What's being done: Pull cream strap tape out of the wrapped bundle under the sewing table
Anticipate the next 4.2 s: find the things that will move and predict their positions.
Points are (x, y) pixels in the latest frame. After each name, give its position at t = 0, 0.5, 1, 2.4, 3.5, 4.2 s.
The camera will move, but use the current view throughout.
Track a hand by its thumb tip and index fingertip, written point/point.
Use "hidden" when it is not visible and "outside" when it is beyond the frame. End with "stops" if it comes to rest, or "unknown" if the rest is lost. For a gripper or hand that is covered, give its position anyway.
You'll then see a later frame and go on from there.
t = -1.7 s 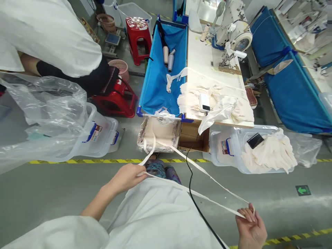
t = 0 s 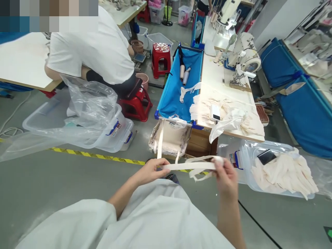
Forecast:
cream strap tape: (192, 165) (215, 158) (216, 146) (197, 141) (192, 126) (193, 117)
left hand: (170, 169)/(169, 170) (170, 180)/(172, 183) (157, 165)/(158, 172) (158, 174)/(157, 178) (133, 151)/(136, 153) (128, 144)/(131, 146)
right hand: (214, 161)/(211, 161) (267, 140)/(268, 137) unknown

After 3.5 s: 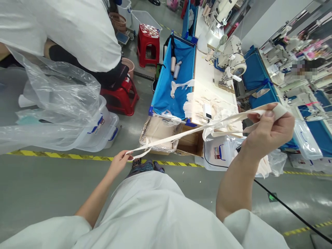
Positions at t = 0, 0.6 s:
cream strap tape: (200, 129) (205, 121)
left hand: (131, 153)/(133, 154) (126, 146)/(127, 148)
right hand: (269, 111)/(266, 107) (272, 93)/(274, 84)

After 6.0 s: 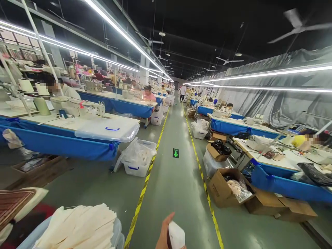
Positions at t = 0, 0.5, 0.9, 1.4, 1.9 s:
white power bank: hidden hidden hidden (120, 159) (77, 159)
left hand: (184, 246)/(173, 212) (160, 182)/(161, 183) (137, 186)/(138, 188) (116, 188)/(117, 188) (71, 202)/(76, 204)

